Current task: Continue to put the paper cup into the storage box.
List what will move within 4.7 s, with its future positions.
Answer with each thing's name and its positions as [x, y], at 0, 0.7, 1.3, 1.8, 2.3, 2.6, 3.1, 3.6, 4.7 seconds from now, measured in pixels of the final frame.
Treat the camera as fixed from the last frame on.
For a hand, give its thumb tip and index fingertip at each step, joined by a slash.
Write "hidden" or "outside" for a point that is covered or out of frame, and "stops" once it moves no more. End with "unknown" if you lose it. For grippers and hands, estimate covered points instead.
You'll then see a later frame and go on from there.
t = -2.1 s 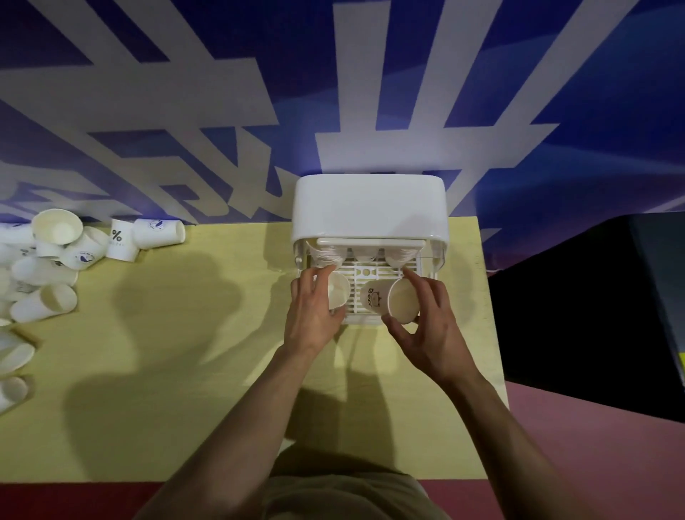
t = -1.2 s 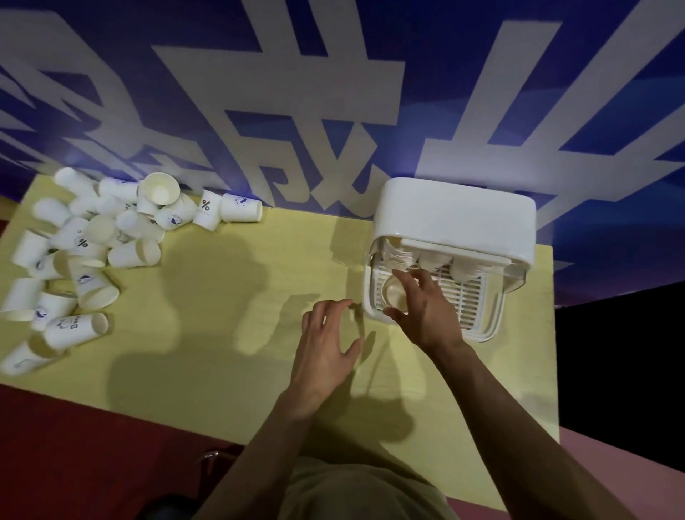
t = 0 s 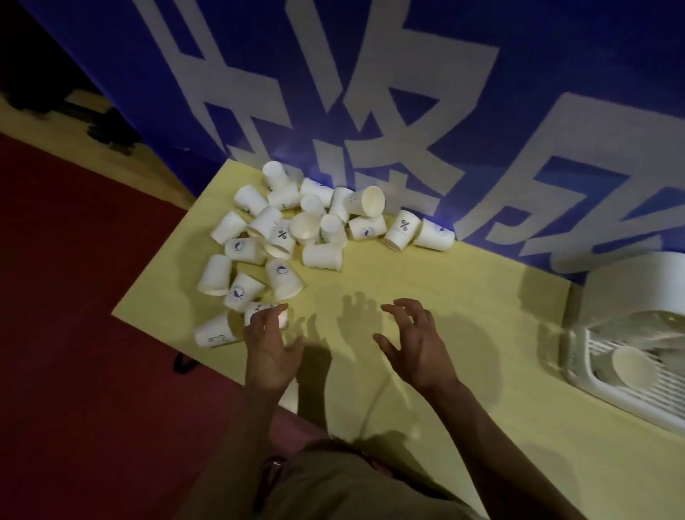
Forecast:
white paper cup with dark print: [217, 330] [232, 330] [226, 346] [243, 337] [355, 330] [492, 356] outside outside [638, 370]
white paper cup with black lettering: [265, 314] [265, 314] [255, 313] [291, 335] [420, 340] [546, 382] outside outside outside
left hand: [300, 341]/[283, 312] [233, 353]/[223, 321] [234, 366]/[219, 344] [254, 356]/[234, 333] [359, 352]/[351, 308] [510, 384]/[490, 331] outside outside [646, 399]/[649, 345]
right hand: [378, 339]/[387, 310] [272, 333]/[275, 300] [255, 325]/[236, 304] [292, 347]/[285, 319] [413, 365]/[432, 321] [544, 407]/[572, 370] outside outside outside

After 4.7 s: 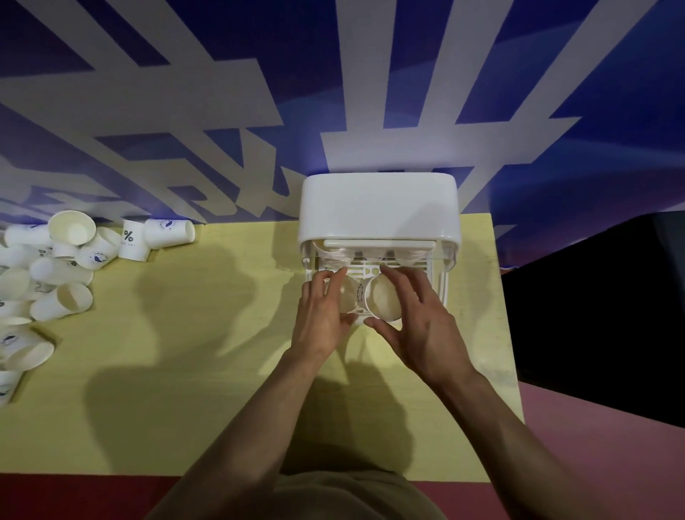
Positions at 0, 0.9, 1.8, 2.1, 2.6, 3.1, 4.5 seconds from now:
white paper cup with black lettering: [379, 297] [336, 295] stops
white paper cup with blue logo: [6, 386] [6, 386] [6, 386] [6, 386] [20, 373] outside [235, 332]
white paper cup with blue logo: [26, 348] [26, 348] [26, 348] [26, 348] [26, 348] [23, 345] [295, 364]
left hand: [354, 317]/[341, 268] [306, 348]/[289, 306] [54, 391]/[24, 364] outside outside outside [241, 352]/[221, 313]
right hand: [367, 315]/[386, 266] [330, 321]/[332, 272] [88, 383]/[93, 350] [7, 397]/[15, 366] outside outside [267, 392]/[271, 359]

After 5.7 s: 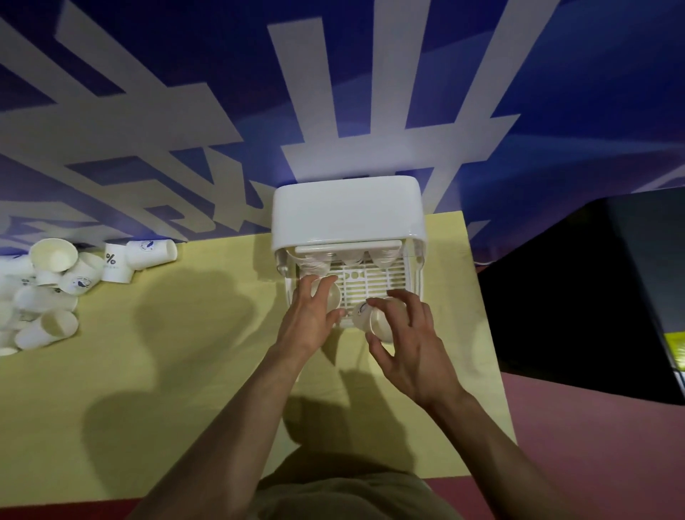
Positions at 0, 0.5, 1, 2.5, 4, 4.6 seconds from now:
white paper cup with blue logo: [329, 294] [299, 304] hidden hidden hidden hidden
white paper cup with blue logo: [375, 319] [317, 299] [313, 300] hidden [310, 300] [310, 300]
white paper cup: outside outside outside outside [8, 369] [150, 348]
white paper cup: [47, 329] [47, 329] [47, 329] [47, 329] [65, 339] [197, 351]
left hand: [342, 310]/[333, 275] [312, 324]/[291, 283] [278, 348]/[255, 306] outside outside [129, 371]/[105, 338]
right hand: [370, 334]/[372, 301] [313, 314]/[315, 274] [302, 321]/[301, 282] outside [42, 361]/[51, 328] [176, 376]/[183, 336]

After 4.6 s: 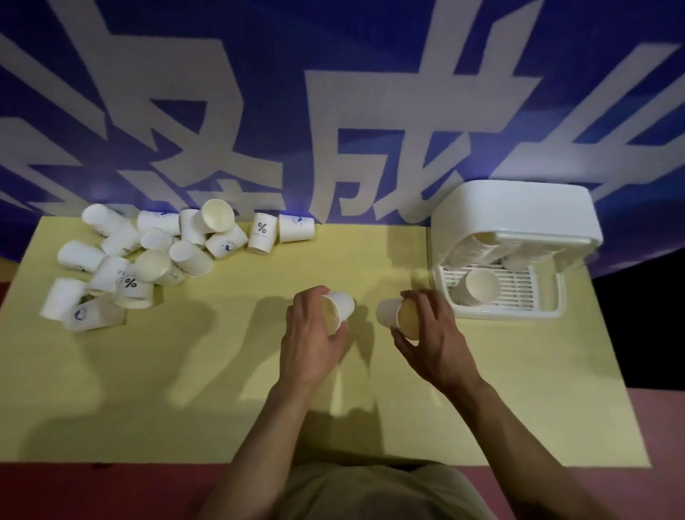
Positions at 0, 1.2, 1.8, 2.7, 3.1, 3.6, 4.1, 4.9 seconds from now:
white paper cup: [336, 310] [593, 266] [582, 252] hidden hidden hidden hidden hidden
white paper cup: [398, 315] [548, 298] [537, 281] [473, 279] [484, 281] stops
white paper cup with blue logo: [94, 314] [94, 314] [94, 314] [94, 314] [94, 314] [94, 314] [103, 309] [125, 321]
left hand: [346, 324]/[327, 290] [502, 299]/[495, 261] [498, 297]/[496, 254] [456, 323]/[442, 284] [415, 333]/[399, 296] [193, 328]/[168, 300] [101, 337]/[80, 300] [101, 334]/[95, 316]
right hand: [394, 333]/[405, 296] [564, 309]/[574, 272] [555, 288]/[566, 251] [482, 298]/[486, 263] [458, 312]/[462, 285] [258, 327]/[260, 297] [193, 322]/[193, 293] [154, 286]/[146, 254]

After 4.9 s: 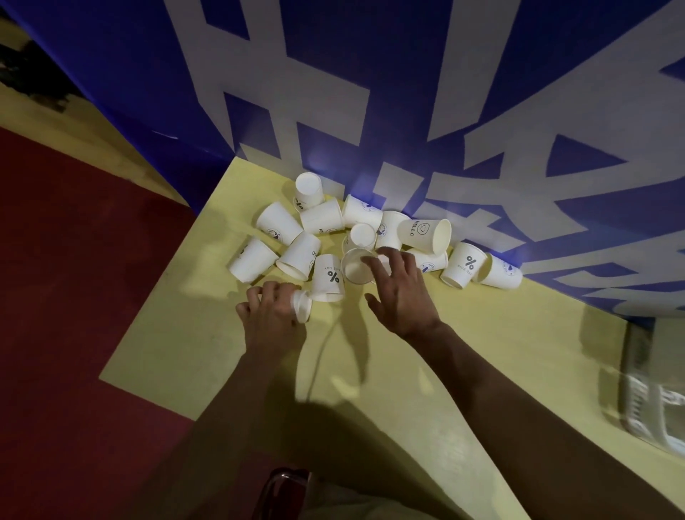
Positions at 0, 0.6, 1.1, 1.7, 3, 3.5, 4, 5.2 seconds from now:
white paper cup with blue logo: [298, 306] [309, 320] [328, 318] [477, 372] outside outside hidden hidden
white paper cup with dark print: [359, 266] [352, 267] [367, 281] [568, 416] outside outside outside outside
left hand: [292, 322]/[288, 298] [317, 339]/[295, 312] [340, 341]/[318, 303] [498, 406]/[501, 355] outside outside outside [453, 382]/[443, 345]
right hand: [372, 299]/[372, 261] [355, 283]/[348, 247] [363, 299]/[363, 255] [564, 439]/[593, 399] outside outside outside [539, 421]/[550, 381]

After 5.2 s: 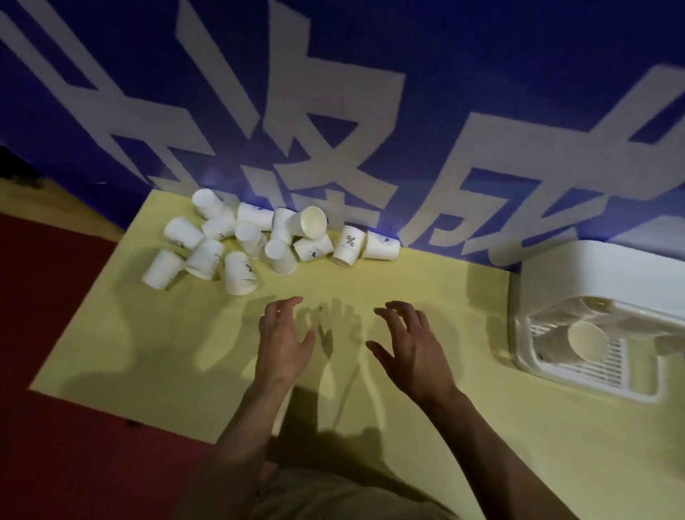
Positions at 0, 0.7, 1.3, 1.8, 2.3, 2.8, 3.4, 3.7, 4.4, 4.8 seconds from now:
white paper cup with percent sign: [240, 273] [239, 268] [235, 297] [240, 307] [320, 331] [519, 377] [654, 377] [646, 362] [598, 347] [623, 350]
white paper cup with dark print: [279, 256] [279, 256] [279, 267] [300, 300] [378, 327] [568, 408] [665, 420] outside [674, 396] [681, 391]
left hand: [313, 332]/[300, 301] [260, 286]/[250, 271] [243, 305]/[230, 277] [246, 319]/[237, 280] [330, 349]/[322, 307] [554, 406]/[547, 355] outside [667, 386]/outside [616, 369]/[640, 341] [643, 379]/[672, 346]
right hand: [371, 346]/[381, 312] [282, 289]/[291, 255] [273, 266]/[271, 250] [296, 308]/[299, 281] [363, 347]/[382, 339] [575, 438]/[593, 390] outside outside outside outside

